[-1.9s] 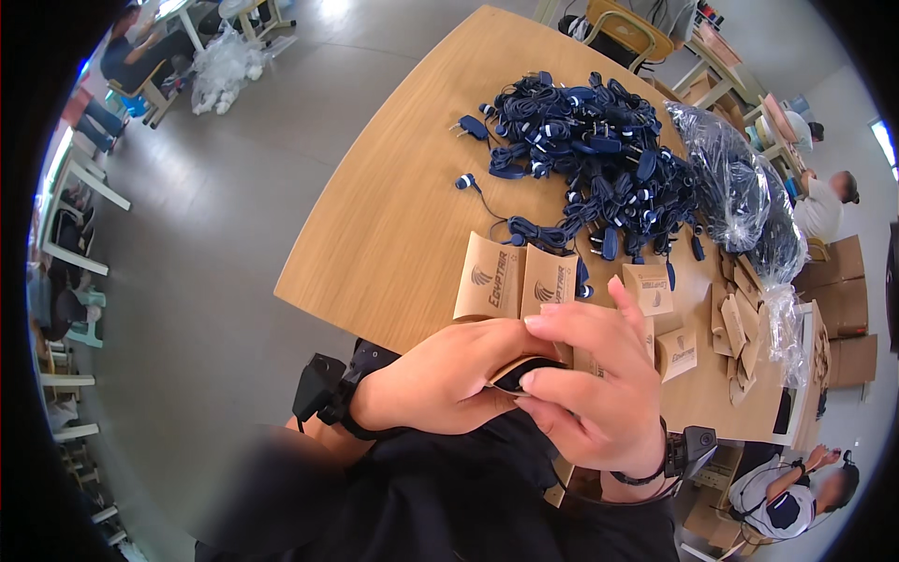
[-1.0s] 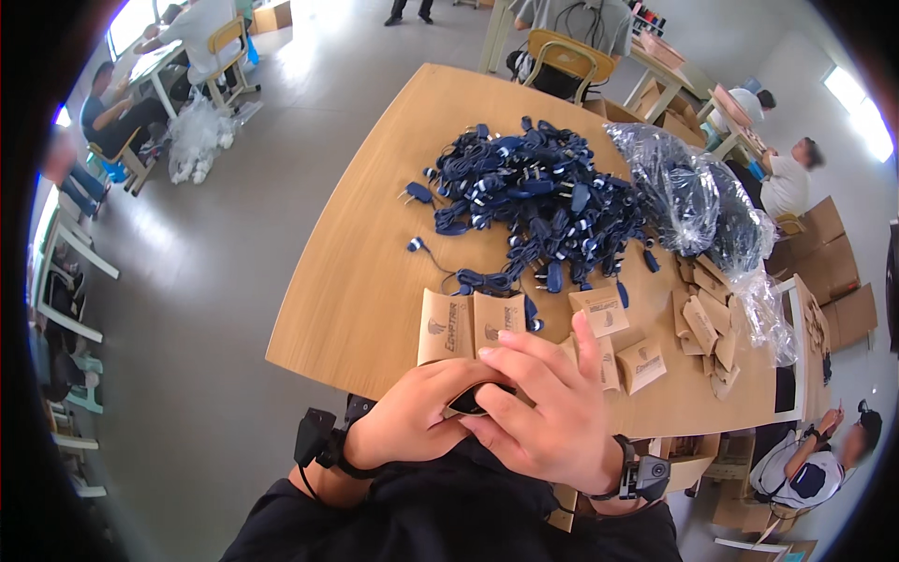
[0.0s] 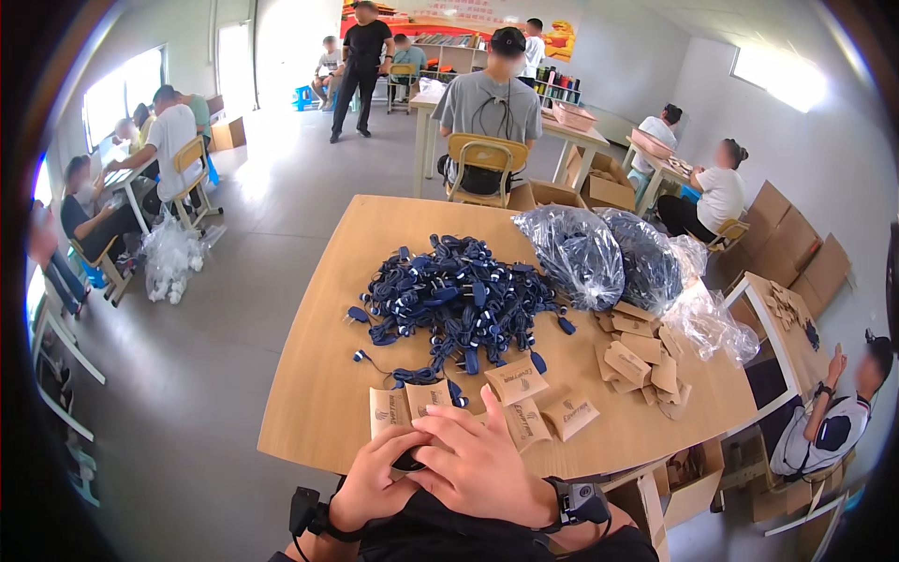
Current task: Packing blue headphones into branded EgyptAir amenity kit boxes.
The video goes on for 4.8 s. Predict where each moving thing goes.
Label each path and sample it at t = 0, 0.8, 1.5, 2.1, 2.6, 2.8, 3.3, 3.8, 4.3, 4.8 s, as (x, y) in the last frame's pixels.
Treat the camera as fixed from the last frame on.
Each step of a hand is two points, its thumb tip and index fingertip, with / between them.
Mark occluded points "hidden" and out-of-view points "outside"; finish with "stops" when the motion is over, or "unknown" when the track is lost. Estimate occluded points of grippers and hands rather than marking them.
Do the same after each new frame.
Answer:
brown EgyptAir pillow box: (407, 462) (425, 469) (438, 483) (421, 470) (446, 458) (446, 458) (451, 458) (435, 462) (445, 465) (437, 460)
blue wired earphones: (409, 459) (425, 466) (448, 480) (423, 471) (445, 454) (446, 455) (450, 454) (435, 459) (441, 464) (436, 457)
left hand: (424, 473)/(430, 436) (435, 477)/(433, 432) (432, 492)/(439, 443) (440, 483)/(424, 455) (447, 476)/(447, 446) (451, 479)/(447, 447) (451, 477)/(448, 444) (442, 477)/(438, 443) stops
right hand: (419, 474)/(424, 459) (414, 472)/(427, 460) (449, 498)/(455, 498) (450, 479)/(449, 476) (441, 465)/(446, 453) (441, 469)/(448, 456) (449, 464)/(456, 446) (442, 461)/(445, 454) (464, 472)/(427, 458) (445, 462)/(446, 455)

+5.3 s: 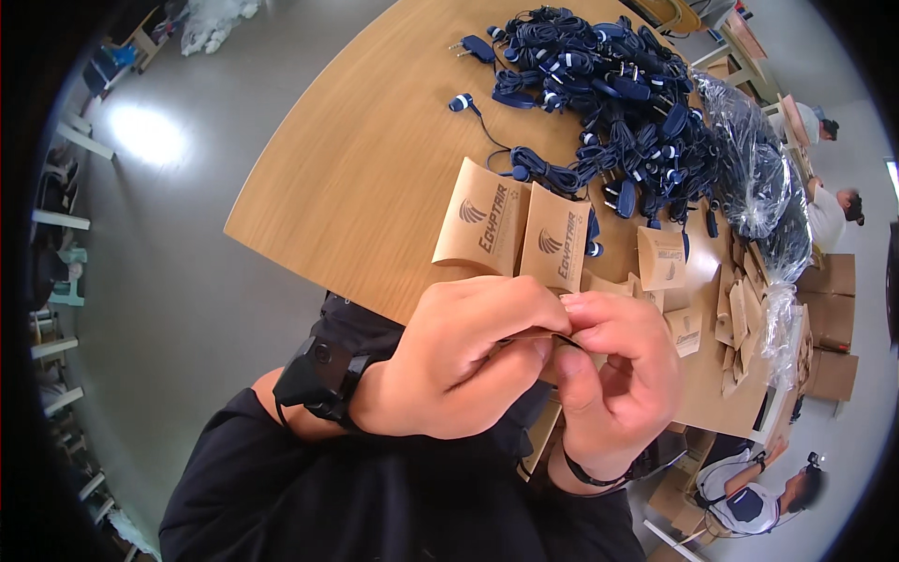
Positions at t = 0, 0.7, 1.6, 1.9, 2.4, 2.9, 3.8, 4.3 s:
brown EgyptAir pillow box: (553, 346) (546, 327) (558, 342) (558, 391) (572, 420) (628, 296) (600, 279) (603, 276)
left hand: (505, 338)/(554, 329) (546, 334)/(541, 294) (553, 362)/(542, 340) (533, 395)/(515, 355) (550, 379)/(555, 335) (547, 360)/(546, 348) (525, 349)/(523, 341) (527, 351)/(522, 343)
right hand: (559, 344)/(579, 336) (561, 338)/(588, 309) (562, 344)/(577, 333) (532, 458)/(636, 378) (510, 456)/(666, 377) (611, 336)/(646, 251) (591, 353)/(626, 285) (588, 349)/(621, 284)

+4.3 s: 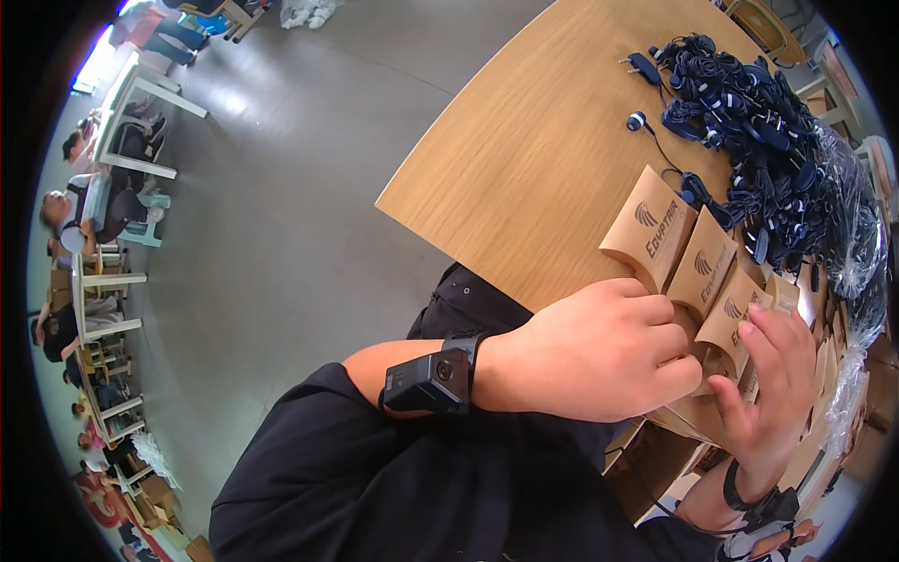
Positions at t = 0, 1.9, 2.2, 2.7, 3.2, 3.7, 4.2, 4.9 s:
blue wired earphones: hidden hidden hidden hidden hidden (772, 16) (815, 41) (786, 423)
left hand: (663, 375)/(665, 367) (719, 66)/(731, 50) (715, 64)/(731, 53) (700, 58)/(709, 50) (718, 75)/(736, 51) (798, 58)/(797, 24) unknown
right hand: (710, 382)/(750, 326) (641, 414)/(660, 408) (638, 412)/(658, 404) (644, 406)/(663, 398) (643, 404)/(662, 398) (648, 400)/(666, 396) (647, 400)/(666, 392) (707, 423)/(784, 431)

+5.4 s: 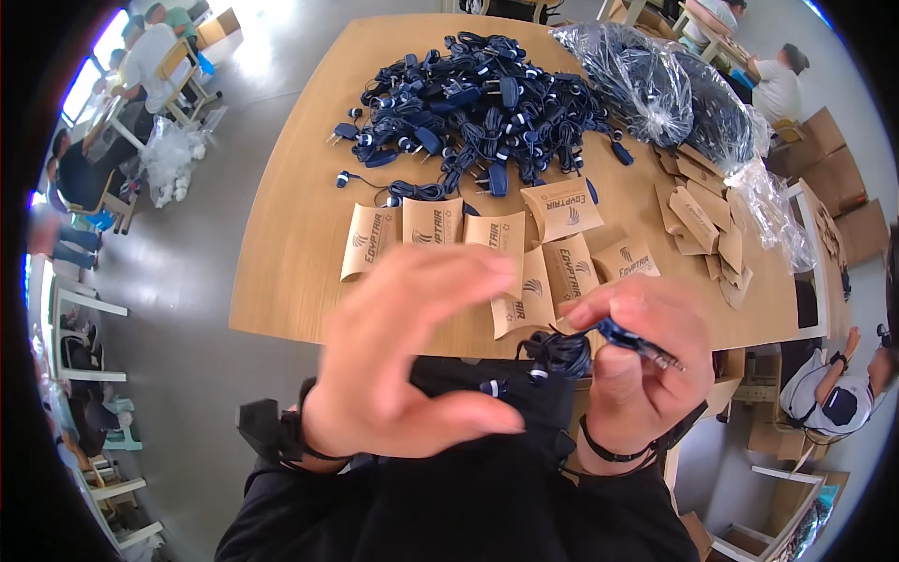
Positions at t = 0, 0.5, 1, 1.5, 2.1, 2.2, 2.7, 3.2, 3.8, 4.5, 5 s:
blue wired earphones: (565, 351) (535, 348) (576, 380) (505, 419) (491, 402) (483, 406) (546, 409) (492, 390) (495, 364) (482, 417) (437, 316)
brown EgyptAir pillow box: (694, 218) (694, 218) (694, 218) (694, 218) (653, 233) (642, 237) (537, 274) (402, 278) (402, 293) (430, 376) (414, 370)
left hand: (512, 353)/(505, 278) (514, 375)/(537, 334) (549, 380)/(565, 350) (672, 200)/(687, 183) (677, 214)/(686, 203) (692, 203)/(696, 184) (532, 310)/(535, 255) (457, 305)/(410, 227) (445, 308)/(386, 252) (417, 384)/(433, 359) (419, 389)/(440, 348)
right hand: (582, 348)/(611, 307) (597, 358)/(625, 311) (567, 399)/(577, 361) (512, 439)/(511, 418) (503, 426)/(503, 408) (498, 429)/(495, 410) (515, 413)/(524, 391) (461, 410)/(470, 378) (473, 398)/(511, 347) (490, 410)/(478, 393) (472, 422)/(474, 405)

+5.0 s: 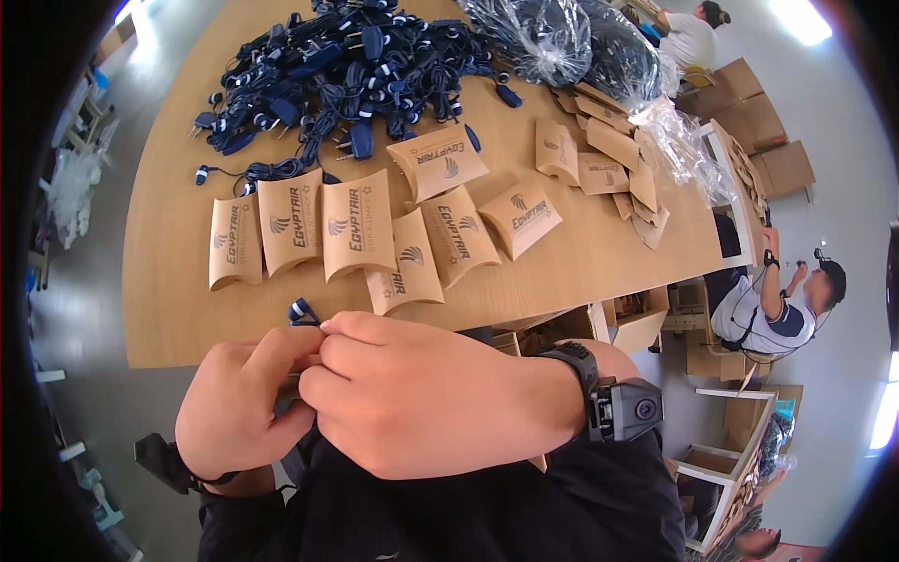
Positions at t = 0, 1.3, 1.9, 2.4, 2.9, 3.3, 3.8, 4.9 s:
blue wired earphones: (302, 315) (360, 453) (274, 410) (276, 396) (284, 403) (282, 392) (284, 367) (311, 316)
brown EgyptAir pillow box: (292, 382) (243, 333) (289, 358) (302, 366) (312, 372) (316, 357) (306, 347) (290, 328)
left hand: (310, 399)/(315, 349) (283, 334)/(263, 315) (306, 353)/(288, 322) (323, 366)/(304, 328) (326, 360)/(314, 339) (336, 355)/(324, 327) (334, 363)/(317, 317) (343, 348)/(325, 286)
right hand: (370, 426)/(367, 407) (413, 499)/(366, 499) (318, 391)/(277, 413) (319, 392)/(271, 406) (308, 391)/(264, 393) (298, 400)/(266, 383) (309, 374)/(269, 361) (319, 361)/(298, 341)

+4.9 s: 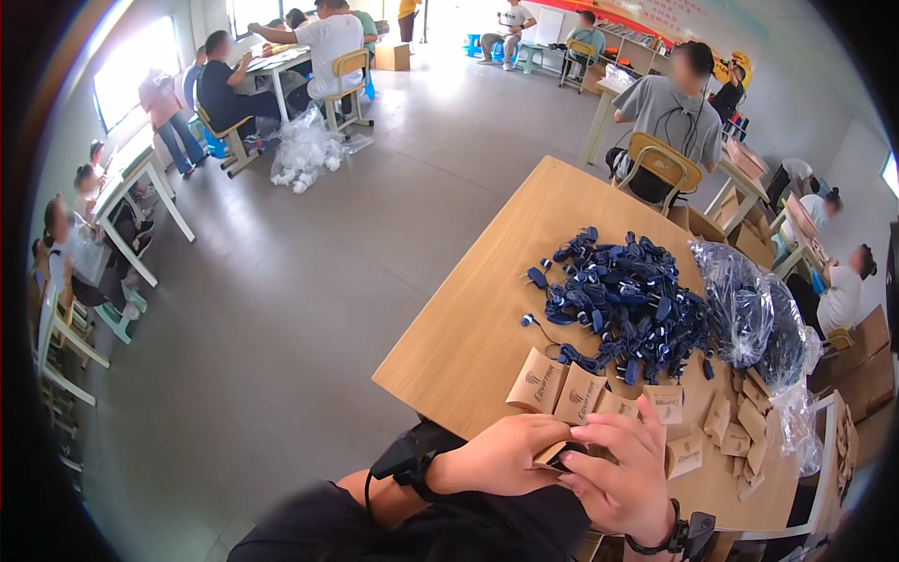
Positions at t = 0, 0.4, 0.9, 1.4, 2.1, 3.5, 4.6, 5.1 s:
blue wired earphones: (567, 455) (569, 460) (567, 457) (551, 458) (549, 460) (560, 481) (576, 491) (627, 480)
brown EgyptAir pillow box: (556, 455) (557, 458) (560, 455) (547, 457) (546, 463) (558, 472) (559, 472) (568, 477)
left hand: (562, 481)/(577, 443) (562, 478)/(577, 439) (566, 473)/(578, 433) (558, 465)/(567, 434) (554, 476)/(571, 442) (548, 471)/(571, 448) stops
right hand: (561, 481)/(569, 466) (560, 485)/(571, 474) (580, 471)/(583, 457) (563, 475)/(567, 456) (567, 469)/(571, 460) (576, 486)/(576, 475) (580, 512)/(599, 498) (691, 526)/(703, 475)

